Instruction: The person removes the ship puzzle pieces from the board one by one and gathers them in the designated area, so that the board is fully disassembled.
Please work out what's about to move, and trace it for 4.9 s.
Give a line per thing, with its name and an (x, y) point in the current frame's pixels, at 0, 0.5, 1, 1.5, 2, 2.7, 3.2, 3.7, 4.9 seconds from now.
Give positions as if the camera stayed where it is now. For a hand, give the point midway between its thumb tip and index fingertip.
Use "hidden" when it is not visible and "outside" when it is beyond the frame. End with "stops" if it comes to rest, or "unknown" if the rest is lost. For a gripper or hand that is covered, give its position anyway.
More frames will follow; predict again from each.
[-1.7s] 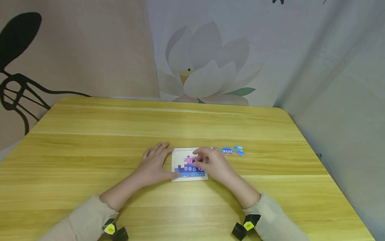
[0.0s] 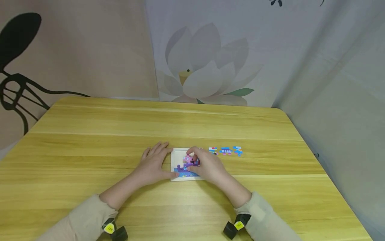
pink ship cabin puzzle piece: (188, 159) (188, 159) (192, 158) (204, 158) (216, 158) (230, 159) (230, 159) stops
right hand: (183, 161) (184, 159) (188, 159) (200, 159) (212, 159) (226, 160) (226, 160) (225, 160) (212, 158)

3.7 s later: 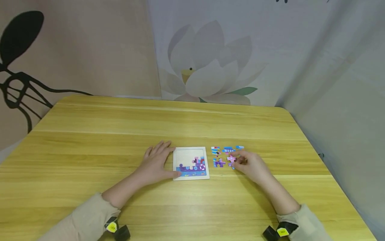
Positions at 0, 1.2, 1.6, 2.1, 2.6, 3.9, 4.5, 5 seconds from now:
pink and blue ship stern puzzle piece: (200, 160) (200, 160) (200, 160) (200, 160) (200, 161) (200, 160) (212, 159) (230, 158)
right hand: (228, 160) (215, 158) (205, 160) (198, 161) (197, 163) (196, 160) (208, 158) (226, 157)

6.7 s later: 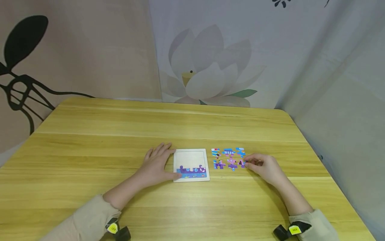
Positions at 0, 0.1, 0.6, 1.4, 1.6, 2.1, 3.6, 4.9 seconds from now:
right hand: (241, 163) (241, 163) (236, 158) (203, 165) (196, 166) (182, 169) (180, 171) (186, 167)

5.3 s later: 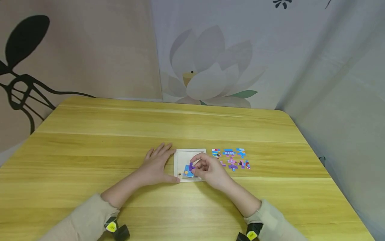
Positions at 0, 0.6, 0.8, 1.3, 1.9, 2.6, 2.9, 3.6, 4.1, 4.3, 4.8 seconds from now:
blue corner puzzle piece with ship bow: (189, 171) (197, 171) (205, 172) (223, 177) (222, 179) stops
right hand: (188, 168) (195, 168) (203, 168) (219, 174) (218, 176) (212, 172) (202, 171) (190, 170) (190, 173) stops

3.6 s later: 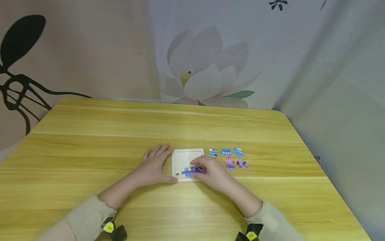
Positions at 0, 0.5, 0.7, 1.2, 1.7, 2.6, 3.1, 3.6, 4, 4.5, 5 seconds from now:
purple ship hull puzzle piece with portholes: (190, 173) (190, 173) (190, 173) (190, 173) (190, 173) (207, 170) (223, 174) (232, 177) (232, 178) stops
right hand: (188, 170) (188, 173) (188, 174) (188, 173) (190, 171) (208, 168) (223, 172) (231, 173) (231, 175) (231, 177) (227, 174)

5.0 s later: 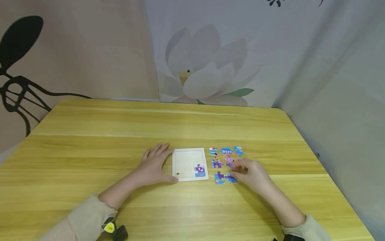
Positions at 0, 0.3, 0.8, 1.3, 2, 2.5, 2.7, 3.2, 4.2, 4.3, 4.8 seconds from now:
corner puzzle piece with lifebuoy: (200, 171) (200, 171) (200, 171) (200, 171) (199, 171) (200, 171) (200, 171) (200, 171) (211, 167) (214, 167) (231, 168)
right hand: (227, 172) (221, 172) (210, 173) (200, 170) (195, 170) (195, 171) (195, 171) (195, 170) (207, 165) (210, 164) (226, 166)

